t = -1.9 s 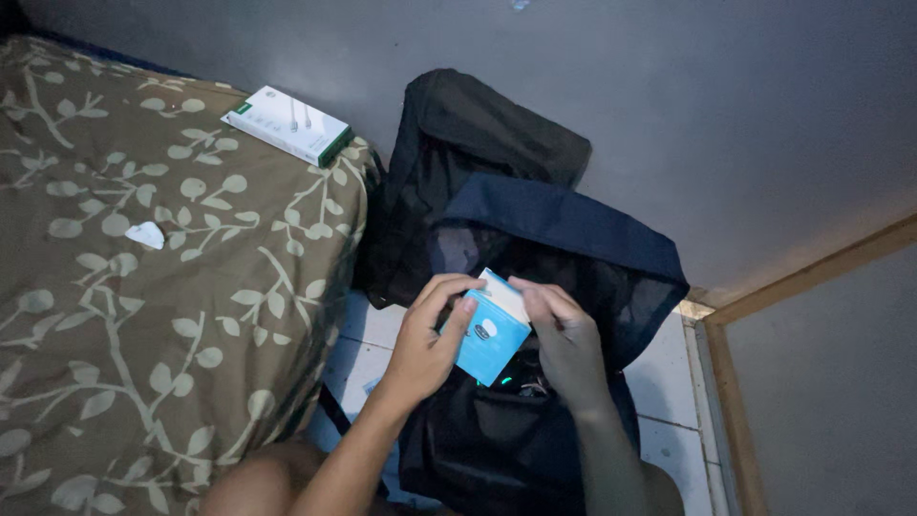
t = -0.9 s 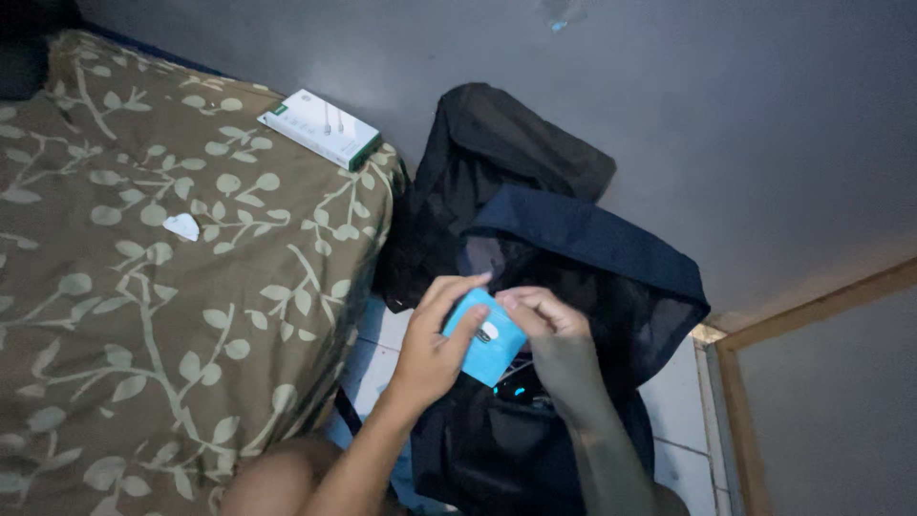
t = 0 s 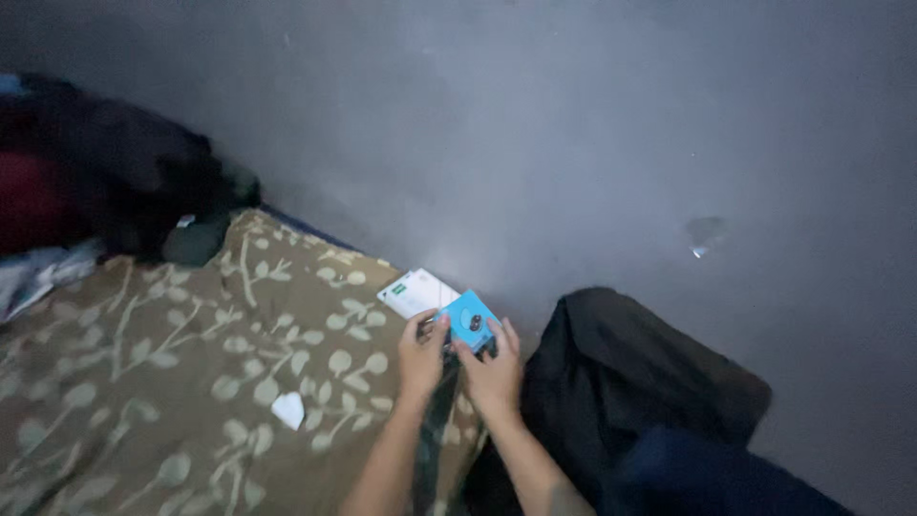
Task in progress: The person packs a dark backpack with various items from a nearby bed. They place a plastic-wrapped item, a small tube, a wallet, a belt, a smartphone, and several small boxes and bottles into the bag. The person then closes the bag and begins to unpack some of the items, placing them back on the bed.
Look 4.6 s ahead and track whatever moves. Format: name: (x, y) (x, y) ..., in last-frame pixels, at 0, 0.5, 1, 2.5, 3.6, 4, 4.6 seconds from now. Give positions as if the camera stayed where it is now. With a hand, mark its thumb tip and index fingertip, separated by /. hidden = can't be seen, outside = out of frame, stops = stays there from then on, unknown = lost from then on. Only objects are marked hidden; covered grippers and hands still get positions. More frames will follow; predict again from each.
small blue box: (470, 320) (461, 278) stops
left hand: (444, 318)/(435, 308) (437, 296)/(424, 282) (442, 303)/(425, 284) outside outside outside outside
right hand: (458, 338)/(487, 316) (446, 302)/(491, 280) (454, 313)/(492, 287) outside outside outside outside

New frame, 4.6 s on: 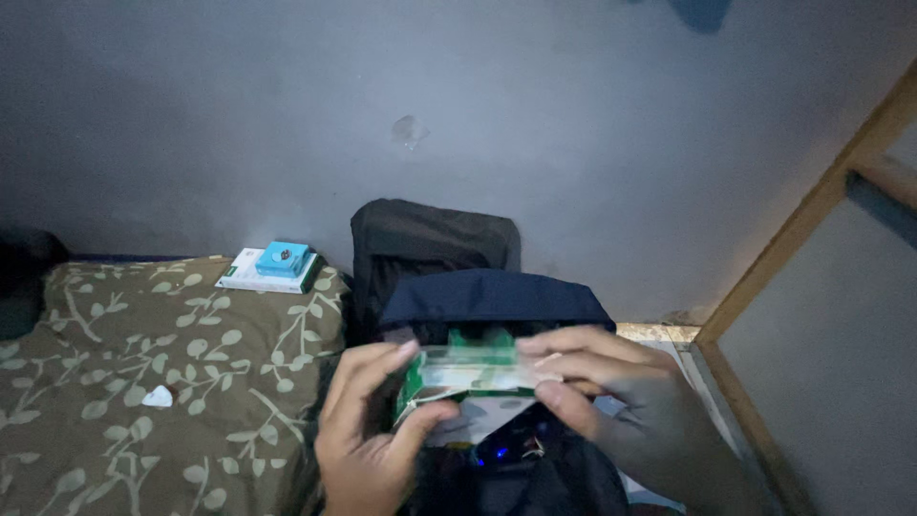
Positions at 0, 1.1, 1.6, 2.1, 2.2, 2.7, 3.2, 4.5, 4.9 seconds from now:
white and green charger box with yellow sticker: (473, 387) (469, 437) (452, 425) (389, 416) (368, 419) (274, 350) (252, 320) stops
left hand: (455, 407)/(411, 351) (422, 354)/(423, 338) (397, 341)/(405, 333) (325, 359)/(323, 374) (301, 376)/(269, 370) (223, 350)/(236, 336) (207, 327)/(194, 328) (472, 425)/(475, 410) (489, 458)/(492, 439)
right hand: (541, 396)/(523, 364) (551, 358)/(519, 321) (487, 370)/(484, 352) (381, 323)/(389, 290) (354, 329)/(358, 299) (246, 349)/(258, 314) (259, 353)/(253, 328) (577, 454)/(573, 429) (519, 431)/(513, 403)

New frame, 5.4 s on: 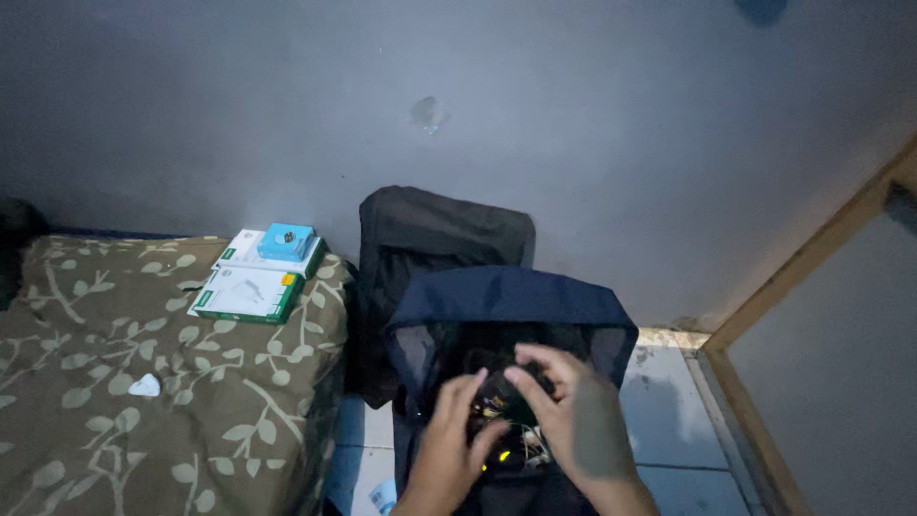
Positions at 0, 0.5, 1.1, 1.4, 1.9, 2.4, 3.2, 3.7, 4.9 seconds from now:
black spray bottle with yellow label: (496, 390) (436, 363) (342, 357) (304, 405) (204, 364) (133, 340) (135, 345) (213, 362) (236, 341)
left hand: (508, 429)/(482, 371) (458, 400)/(417, 354) (308, 402)/(306, 371) (301, 438)/(251, 392) (177, 389)/(148, 364) (117, 352)/(88, 338) (93, 359)/(105, 362) (170, 363)/(159, 350) (447, 414)/(440, 397)
right hand: (519, 380)/(527, 350) (471, 383)/(467, 350) (349, 412)/(358, 357) (272, 451)/(289, 399) (212, 401)/(214, 363) (138, 356)/(140, 330) (124, 367)/(138, 337) (200, 376)/(199, 348) (520, 415)/(527, 394)

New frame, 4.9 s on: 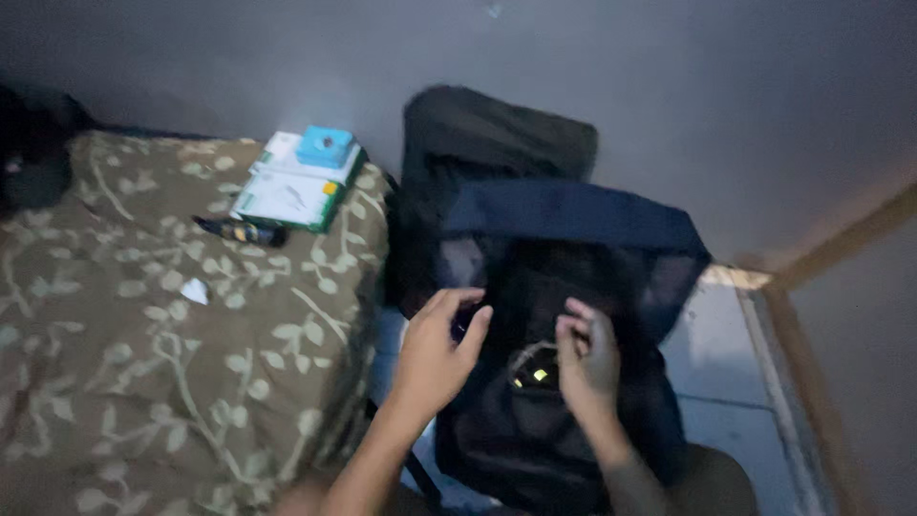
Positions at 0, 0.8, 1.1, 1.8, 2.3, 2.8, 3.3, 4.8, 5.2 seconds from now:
round green clay tin: hidden hidden hidden (484, 311) (455, 306) (400, 291) (343, 286) (233, 249) (233, 249)
left hand: (482, 316)/(475, 297) (476, 371)/(481, 353) (496, 321)/(494, 288) (475, 329)/(474, 293) (430, 306)/(436, 272) (352, 283)/(379, 270) (324, 280)/(316, 275) (250, 320)/(243, 316) (406, 276)/(413, 265)
right hand: (558, 323)/(566, 302) (551, 341)/(558, 320) (475, 373)/(479, 358) (514, 295)/(497, 280) (478, 299)/(475, 277) (416, 319)/(418, 281) (349, 315)/(354, 266) (218, 285)/(207, 259) (447, 287)/(437, 260)

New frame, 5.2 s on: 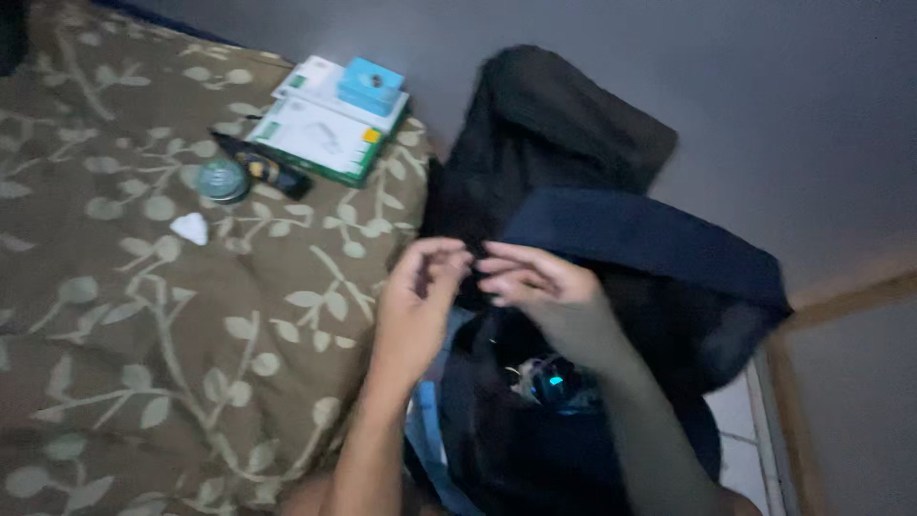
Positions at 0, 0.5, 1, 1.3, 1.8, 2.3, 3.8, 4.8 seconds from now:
small dark bottle with grey label: hidden hidden hidden (531, 343) (555, 293) (535, 302) (201, 227) (203, 231)
left hand: (453, 262)/(459, 248) (518, 308)/(518, 287) (535, 309)/(536, 293) (546, 321)/(553, 291) (574, 338)/(566, 287) (511, 299)/(548, 304) (148, 279)/(95, 259) (300, 268)/(295, 234)
right hand: (503, 285)/(491, 248) (529, 335)/(521, 323) (485, 365)/(479, 359) (531, 354)/(538, 326) (601, 318)/(605, 277) (556, 331)/(563, 285) (172, 244)/(188, 221) (330, 316)/(339, 271)

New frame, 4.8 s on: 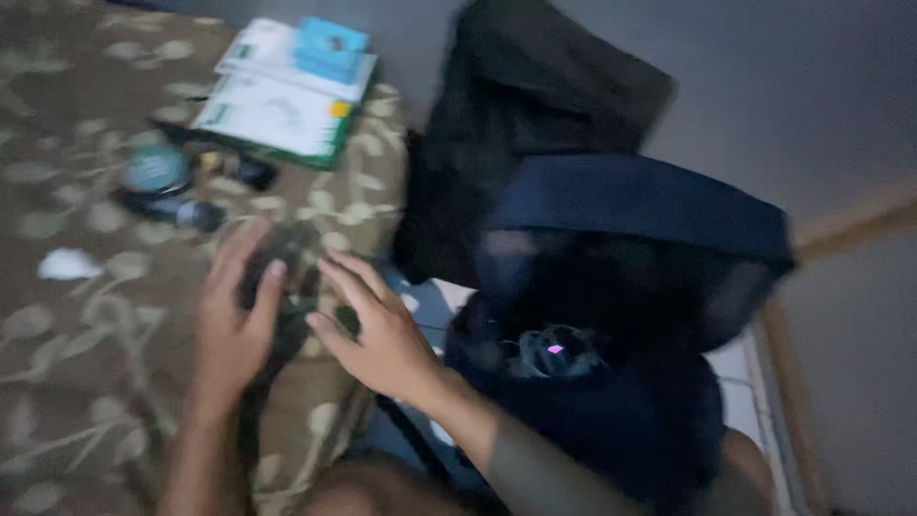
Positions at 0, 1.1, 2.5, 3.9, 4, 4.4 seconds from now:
clear roll-on bottle with blue cap: hidden hidden (583, 328) (185, 226) (169, 222) (156, 227)
left hand: (274, 265)/(265, 224) (569, 362)/(572, 350) (539, 332)/(569, 313) (233, 252)/(224, 240) (238, 251)/(222, 240) (219, 241)/(191, 238)
right hand: (317, 321)/(323, 265) (580, 327)/(579, 326) (566, 386)/(604, 302) (233, 241)/(246, 218) (221, 239)/(238, 217) (230, 239)/(235, 211)

